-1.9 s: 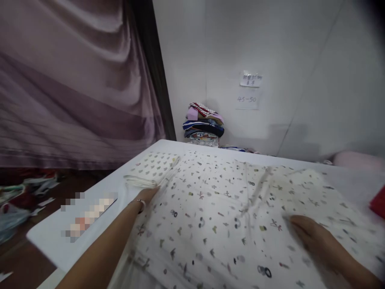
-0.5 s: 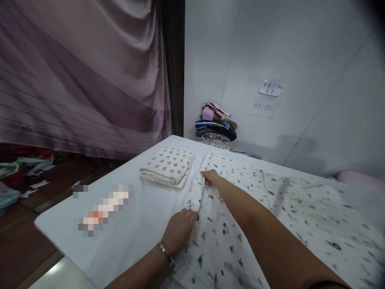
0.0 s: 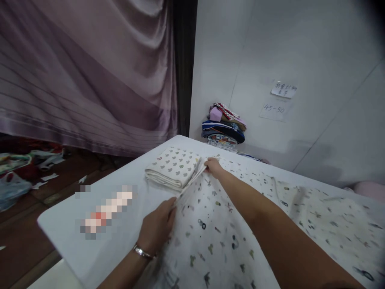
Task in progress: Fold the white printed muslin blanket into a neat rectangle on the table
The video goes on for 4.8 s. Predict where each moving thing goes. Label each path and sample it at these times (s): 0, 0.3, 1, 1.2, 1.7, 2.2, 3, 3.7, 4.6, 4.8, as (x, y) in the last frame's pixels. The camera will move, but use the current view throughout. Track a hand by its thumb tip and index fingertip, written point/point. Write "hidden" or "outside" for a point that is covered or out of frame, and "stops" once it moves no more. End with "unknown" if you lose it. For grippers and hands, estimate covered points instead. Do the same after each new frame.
white printed muslin blanket: (274, 213) (261, 203) (256, 215) (271, 236) (282, 244) (290, 247) (311, 263) (303, 258) (300, 258) (291, 256)
left hand: (173, 210)/(176, 200) (163, 202)/(161, 196) (158, 208)/(157, 209) (158, 215)/(157, 208) (141, 231)/(142, 218) (142, 232)/(139, 223) (179, 273)/(183, 267) unknown
right hand: (203, 165)/(206, 162) (188, 158)/(188, 154) (188, 251)/(175, 239) outside/(214, 288) outside outside outside outside outside outside

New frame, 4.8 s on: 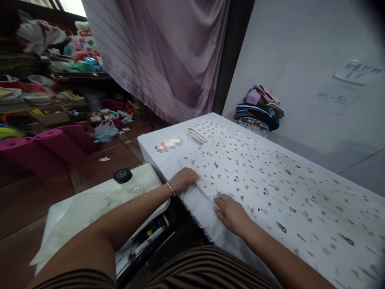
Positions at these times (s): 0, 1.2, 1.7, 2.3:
white printed muslin blanket: (280, 191) (265, 175) (264, 175) (264, 172)
left hand: (194, 181)/(196, 181) (182, 159)/(178, 161) (182, 160)/(177, 160) (175, 159)/(175, 156)
right hand: (219, 211)/(215, 206) (206, 193)/(203, 195) (201, 195)/(202, 195) (200, 199)/(195, 189)

